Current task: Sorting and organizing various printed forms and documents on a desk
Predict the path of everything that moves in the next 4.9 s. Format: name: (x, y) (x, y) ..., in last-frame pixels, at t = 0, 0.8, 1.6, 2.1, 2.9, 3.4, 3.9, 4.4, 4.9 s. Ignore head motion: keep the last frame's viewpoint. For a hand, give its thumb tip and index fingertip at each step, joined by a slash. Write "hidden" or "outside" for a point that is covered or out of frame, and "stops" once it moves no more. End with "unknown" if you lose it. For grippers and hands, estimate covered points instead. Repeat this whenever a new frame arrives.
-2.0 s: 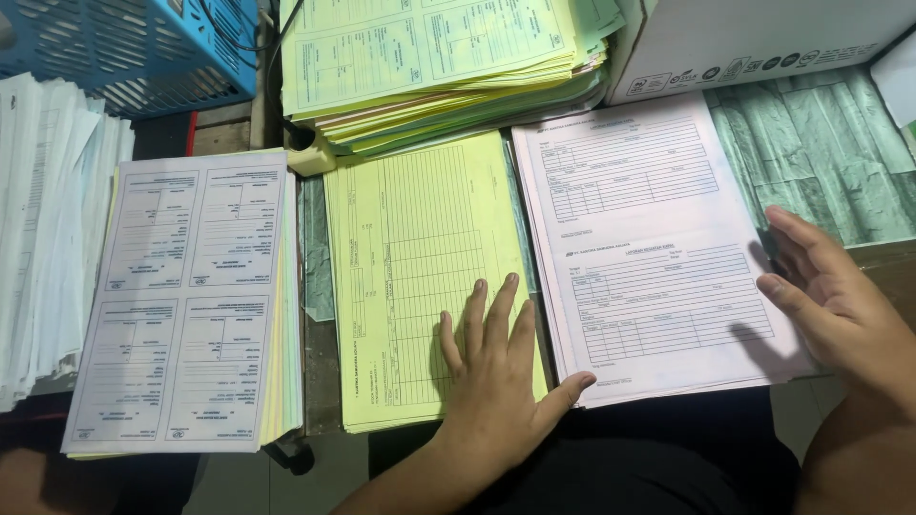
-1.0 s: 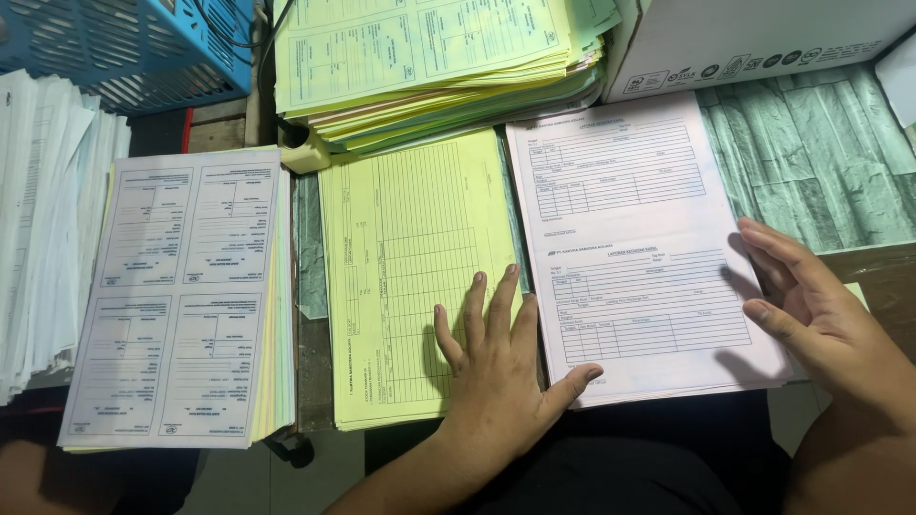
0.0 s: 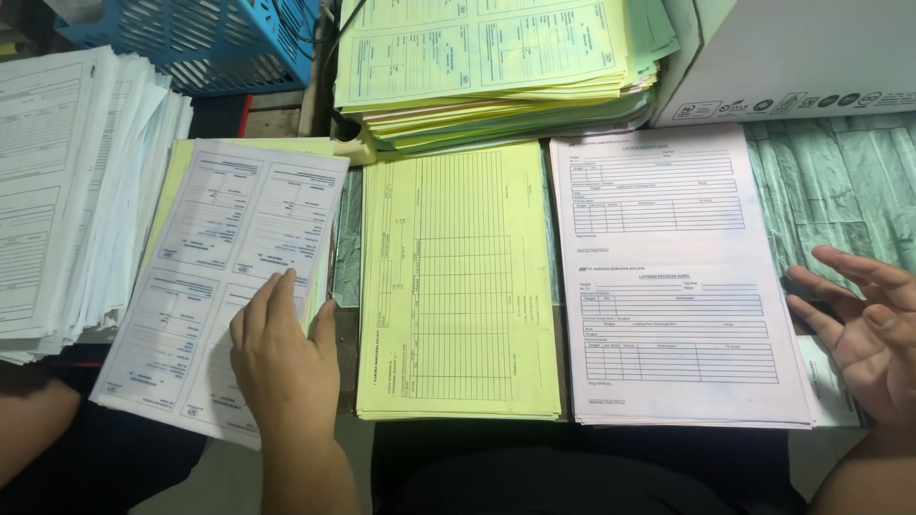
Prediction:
pink four-panel form: (226, 289) (242, 270) (561, 344) (712, 278) (719, 278) (708, 278) (669, 267) stops
yellow two-table form: (179, 179) (179, 179) (179, 179) (179, 179) (239, 268) (241, 254) (297, 246) (506, 343) (523, 339)
left hand: (327, 303)/(286, 272) (318, 309)/(303, 298) (573, 432)/(548, 460) (489, 330)/(494, 311) (315, 295)/(301, 272) (287, 289)/(285, 275) (352, 319)/(342, 313) (551, 461)/(562, 455) (492, 438)/(489, 441)
right hand: (866, 309)/(842, 261) (881, 303)/(863, 262) (699, 372)/(703, 276) (818, 350)/(811, 299) (753, 393)/(711, 364) (713, 448)/(710, 357) (753, 421)/(745, 335) (666, 365)/(650, 320) (708, 362)/(694, 319)

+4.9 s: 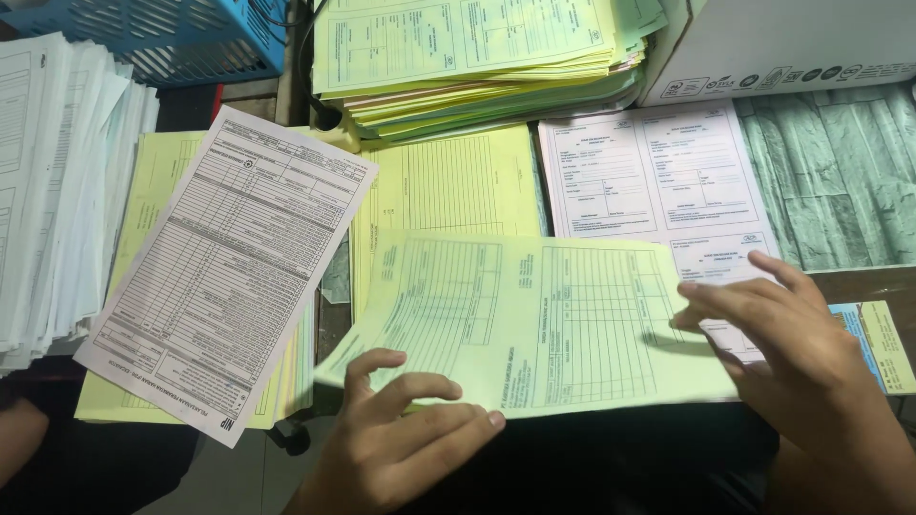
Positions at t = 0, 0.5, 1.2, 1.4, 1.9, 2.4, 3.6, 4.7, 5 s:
yellow two-table form: (522, 326) (509, 296) (460, 269) (461, 268) (452, 274) (459, 279) stops
pink checklist form: (229, 272) (229, 272) (229, 272) (229, 272) (224, 278) (378, 254) hidden (671, 256) (665, 258)
yellow lined ledger form: (155, 183) (155, 183) (155, 183) (155, 183) (155, 183) (155, 183) (155, 183) (155, 183) (191, 282)
left hand: (493, 429)/(489, 432) (402, 321)/(410, 305) (368, 331)/(369, 272) (383, 335)/(373, 272) (298, 298)/(292, 273) (433, 374)/(449, 382) (392, 315)/(404, 312) (389, 309)/(399, 294) (307, 302)/(292, 278)
right hand: (703, 340)/(688, 298) (626, 448)/(574, 413) (458, 412)/(445, 405) (450, 404)/(443, 400) (462, 429)/(451, 411) (602, 351)/(607, 294) unknown

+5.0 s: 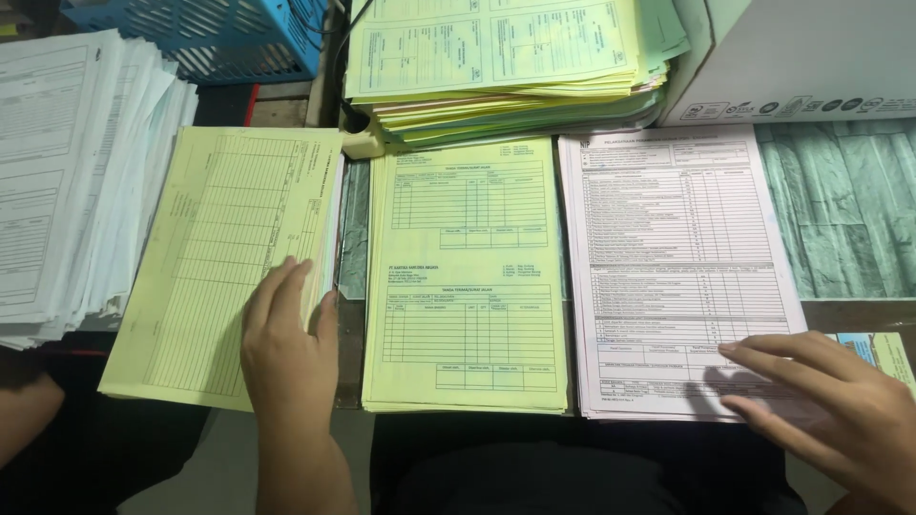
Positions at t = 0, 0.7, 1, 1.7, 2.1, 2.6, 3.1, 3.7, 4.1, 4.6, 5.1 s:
yellow lined ledger form: (226, 265) (283, 259) (388, 253) (481, 254) (476, 257) (471, 261) (473, 265) (464, 260) (461, 274) (470, 276) (470, 276)
left hand: (329, 294)/(316, 270) (336, 305)/(349, 263) (398, 340)/(433, 326) (382, 314)/(406, 292) (377, 403)/(426, 320) (396, 365)/(409, 357) (386, 361)/(409, 349) (378, 365)/(401, 342) (432, 431)/(424, 360) (320, 311)/(270, 276) (301, 302)/(270, 284)
right hand: (736, 407)/(725, 346) (866, 319)/(860, 301) unknown

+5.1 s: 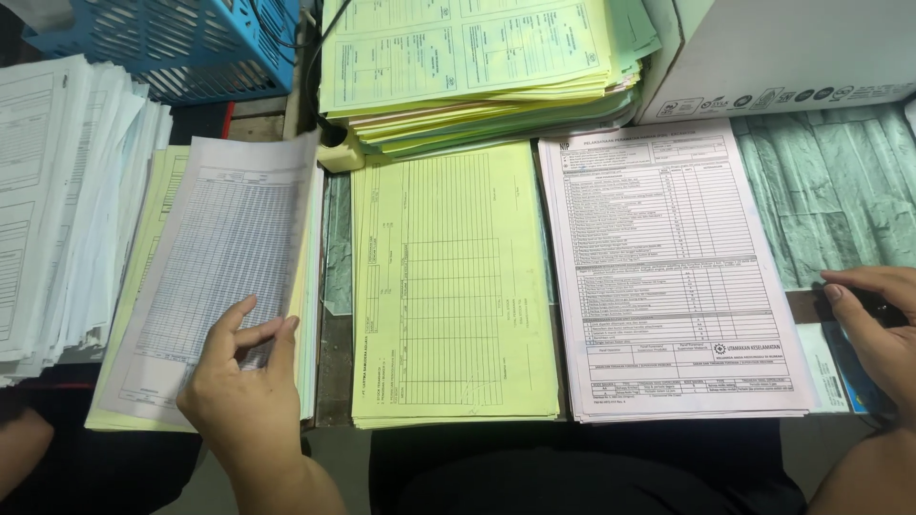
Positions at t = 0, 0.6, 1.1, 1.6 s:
pale pink form with dense blue grid: (222, 279) (311, 229) (530, 287) (556, 296)
left hand: (285, 318)/(251, 301) (375, 359)/(376, 330) (536, 436)/(527, 373) (510, 417)/(513, 374)
right hand: (832, 281)/(829, 272) (850, 276)/(843, 267) (702, 323)/(722, 276) (701, 331)/(741, 245)

